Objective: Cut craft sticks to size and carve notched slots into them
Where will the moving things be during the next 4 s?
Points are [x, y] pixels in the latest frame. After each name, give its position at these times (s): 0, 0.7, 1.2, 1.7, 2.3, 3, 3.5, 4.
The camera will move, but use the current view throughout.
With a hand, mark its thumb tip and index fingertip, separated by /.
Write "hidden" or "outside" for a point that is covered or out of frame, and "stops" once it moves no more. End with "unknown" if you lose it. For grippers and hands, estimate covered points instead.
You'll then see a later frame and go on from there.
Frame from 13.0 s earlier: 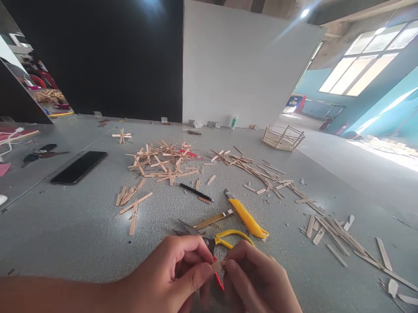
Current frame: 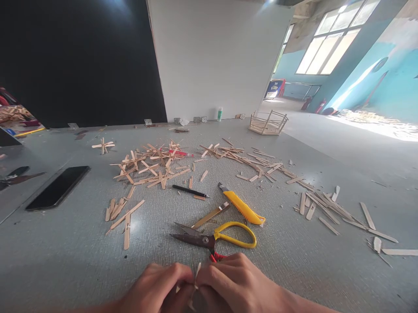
right hand: [203, 284]/[200, 294] [202, 299]/[205, 311] [200, 292]/[207, 306] [201, 287]/[199, 295] [201, 288]/[206, 304] [204, 290]/[198, 287] [203, 292]/[205, 300] [210, 278]/[211, 295]

